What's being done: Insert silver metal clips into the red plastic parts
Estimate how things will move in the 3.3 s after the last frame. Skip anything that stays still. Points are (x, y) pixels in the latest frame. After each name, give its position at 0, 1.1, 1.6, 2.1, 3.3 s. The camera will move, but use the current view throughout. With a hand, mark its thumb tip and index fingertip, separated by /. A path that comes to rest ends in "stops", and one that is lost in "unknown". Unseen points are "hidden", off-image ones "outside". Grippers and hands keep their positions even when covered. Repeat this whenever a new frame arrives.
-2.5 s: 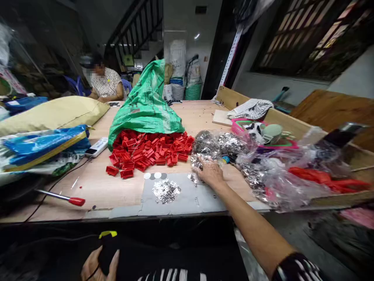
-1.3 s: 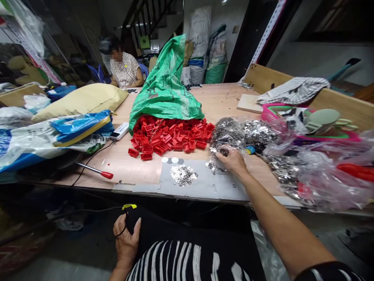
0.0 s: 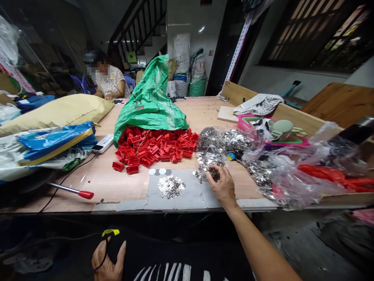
handful of silver metal clips: (214, 174) (197, 184) stops
right hand: (209, 172)/(210, 167) (202, 183)/(197, 176) (202, 181)/(197, 175) (204, 179)/(199, 175) (211, 156)/(210, 157)

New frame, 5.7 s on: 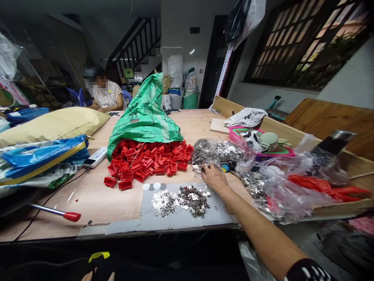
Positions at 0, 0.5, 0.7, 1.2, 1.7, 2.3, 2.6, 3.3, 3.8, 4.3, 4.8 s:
handful of silver metal clips: (205, 169) (209, 169) (207, 171) (210, 169) (214, 179) (197, 191) (200, 189) hidden hidden hidden hidden
right hand: (203, 172)/(201, 166) (208, 172)/(206, 166) (204, 173)/(203, 166) (206, 170)/(205, 169) (207, 181)/(208, 180) (195, 186)/(194, 178) (199, 185)/(196, 179) (201, 177)/(195, 168) (193, 177)/(191, 177) (191, 179)/(190, 180) (189, 178)/(189, 180)

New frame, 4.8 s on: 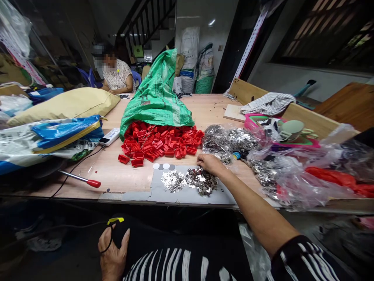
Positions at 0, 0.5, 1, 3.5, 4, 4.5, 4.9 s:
right hand: (198, 163)/(198, 164) (206, 170)/(204, 171) (203, 182)/(198, 178) unknown

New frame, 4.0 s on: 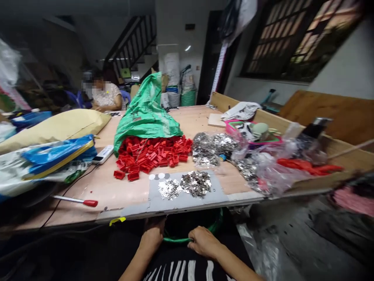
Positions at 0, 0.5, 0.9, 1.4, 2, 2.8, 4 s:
left hand: (162, 225)/(168, 219) (163, 225)/(168, 221) (164, 227)/(168, 223) (166, 224)/(170, 220) (164, 223)/(166, 222) (157, 228)/(158, 226) (168, 230)/(170, 223)

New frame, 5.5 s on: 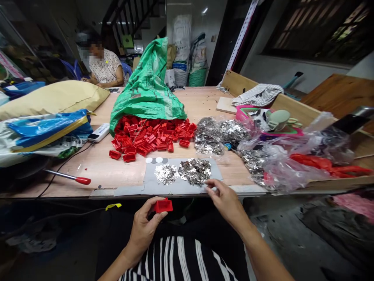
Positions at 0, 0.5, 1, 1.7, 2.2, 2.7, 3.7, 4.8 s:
red plastic part: (164, 206) (167, 208) (164, 203) (165, 200) (163, 202) (165, 203) (163, 203) (156, 199)
small silver metal clip: hidden (208, 178) (212, 177) (173, 197) (169, 197) (171, 196) (171, 198) hidden
left hand: (164, 211)/(163, 201) (168, 213)/(166, 203) (166, 208)/(164, 197) (170, 206)/(168, 194) (168, 207)/(164, 196) (168, 207)/(165, 197) (166, 207)/(163, 197) (158, 203)/(156, 193)
right hand: (205, 188)/(203, 185) (210, 179)/(210, 181) (212, 179)/(213, 178) (177, 199)/(172, 200) (173, 200)/(170, 200) (172, 197)/(174, 202) (172, 197)/(174, 201) (175, 180)/(175, 182)

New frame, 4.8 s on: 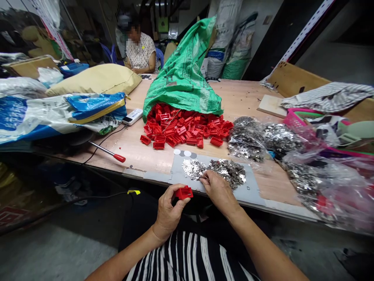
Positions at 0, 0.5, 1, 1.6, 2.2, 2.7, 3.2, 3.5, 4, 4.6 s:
red plastic part: (184, 193) (184, 188) (188, 188) (192, 189) (189, 187) (191, 188) (191, 190) (190, 188) (191, 189) (184, 185)
small silver metal clip: (200, 178) (202, 179) (195, 190) (199, 194) (192, 192) (196, 194) hidden hidden hidden hidden
left hand: (186, 198)/(185, 187) (185, 191)/(183, 177) (189, 189)/(188, 175) (192, 192)/(193, 179) (191, 189)/(191, 175) (194, 190)/(194, 176) (192, 190)/(192, 177) (191, 191)/(187, 177) (196, 198)/(192, 180) (190, 190)/(189, 178)
right hand: (204, 179)/(203, 180) (204, 180)/(205, 182) (202, 193)/(195, 195) (202, 195)/(204, 191) (196, 196)/(190, 194) (202, 196)/(195, 198) (199, 199)/(201, 193) (203, 194)/(205, 191) (198, 190)/(202, 192) (204, 188)/(196, 184)

